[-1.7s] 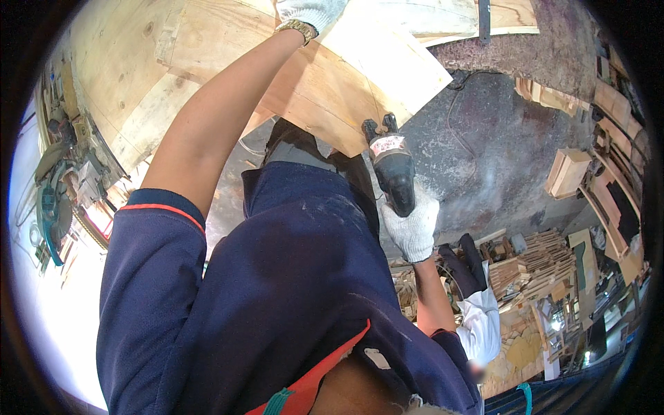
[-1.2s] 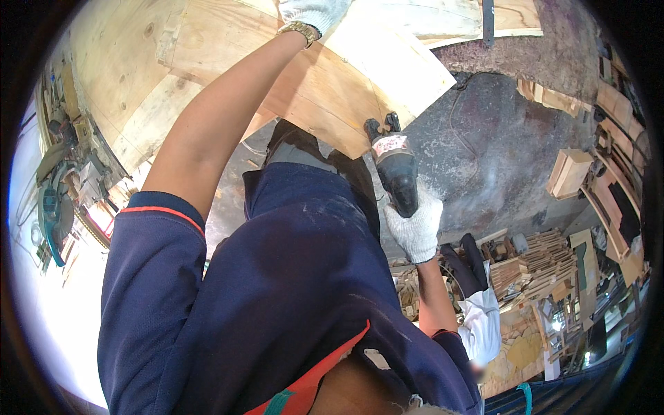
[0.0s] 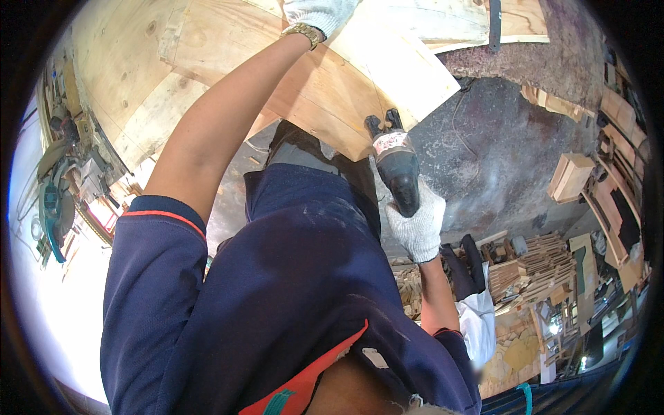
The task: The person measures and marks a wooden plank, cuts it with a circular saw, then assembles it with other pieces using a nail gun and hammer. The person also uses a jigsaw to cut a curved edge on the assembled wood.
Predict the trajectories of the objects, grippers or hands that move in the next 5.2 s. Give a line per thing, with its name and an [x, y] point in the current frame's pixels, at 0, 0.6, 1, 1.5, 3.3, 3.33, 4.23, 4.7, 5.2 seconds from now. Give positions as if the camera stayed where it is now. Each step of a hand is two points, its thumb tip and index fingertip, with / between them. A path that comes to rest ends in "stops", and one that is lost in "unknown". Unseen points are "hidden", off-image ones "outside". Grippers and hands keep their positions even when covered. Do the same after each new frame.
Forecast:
black jigsaw: [395, 160] [394, 156] [391, 154] [390, 151] [387, 147] [388, 148] [390, 180] stops
two-tone plywood board with curved pencil line: hidden [322, 66] [321, 64] [321, 63] [318, 47] [318, 48] [328, 72] stops
right hand: [392, 200]/[400, 189] [392, 196]/[399, 185] [385, 197]/[393, 181] [382, 193]/[392, 180] [382, 185]/[390, 169] [382, 187]/[390, 171] [384, 213]/[391, 202] stops

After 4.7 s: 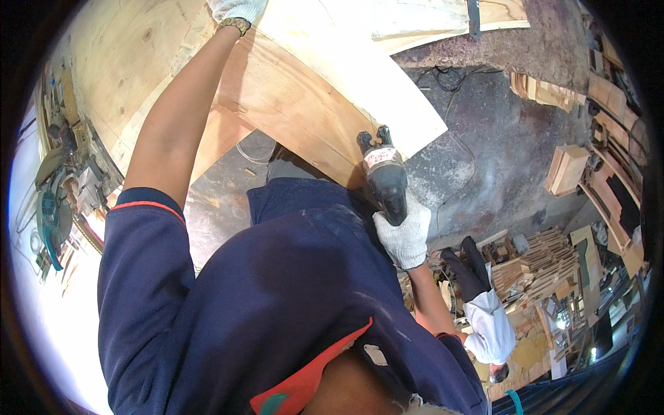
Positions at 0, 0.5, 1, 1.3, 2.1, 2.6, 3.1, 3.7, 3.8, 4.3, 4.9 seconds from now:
black jigsaw: [384, 173] [385, 171] [385, 168] [385, 167] [384, 161] [384, 158] [382, 154] [381, 152] [381, 151] [381, 146] [380, 141]

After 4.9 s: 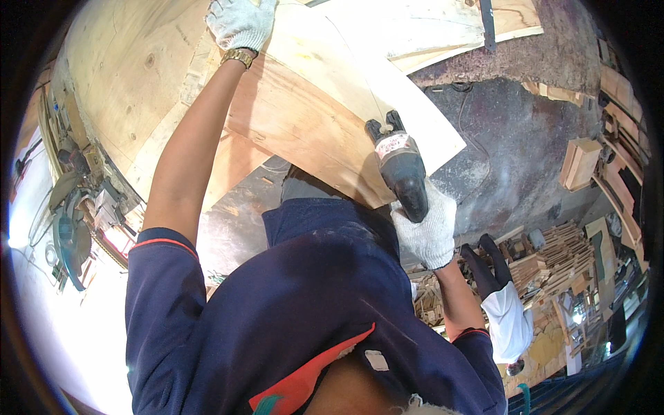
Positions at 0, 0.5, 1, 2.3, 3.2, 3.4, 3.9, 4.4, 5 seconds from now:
black jigsaw: [400, 164] [400, 160] [399, 154] [399, 142] [398, 178] [400, 185] [397, 184] [400, 181] [397, 178]
two-tone plywood board with curved pencil line: [325, 94] [324, 94] [322, 94] [320, 93] [332, 114] [335, 124] [335, 125] [335, 127] [330, 127]
left hand: outside outside outside outside [307, 13]/[275, 1] [316, 20]/[291, 11] [314, 17]/[282, 6] [314, 13]/[272, 2] [311, 15]/[266, 4]
right hand: [401, 204]/[407, 190] [400, 201]/[406, 187] [398, 199]/[406, 181] [399, 189]/[407, 170] [394, 211]/[401, 200] [394, 222]/[401, 207] stops

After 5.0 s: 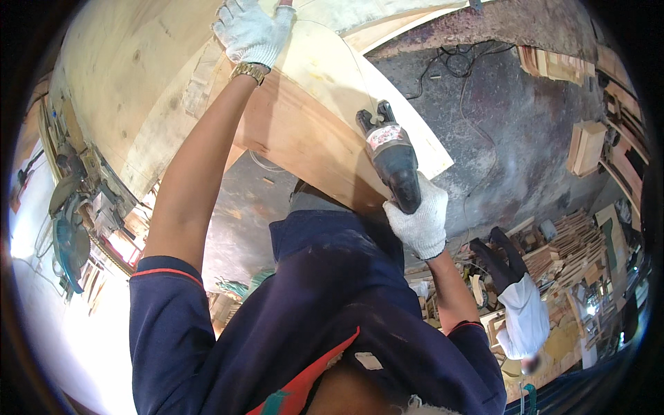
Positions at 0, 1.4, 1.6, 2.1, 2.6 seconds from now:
black jigsaw: [392, 154] [389, 144] [388, 143] [387, 139] [386, 134]
right hand: [390, 200]/[398, 185] [390, 192]/[395, 173] [389, 191]/[395, 172] [382, 187]/[392, 173] [379, 181]/[387, 164]

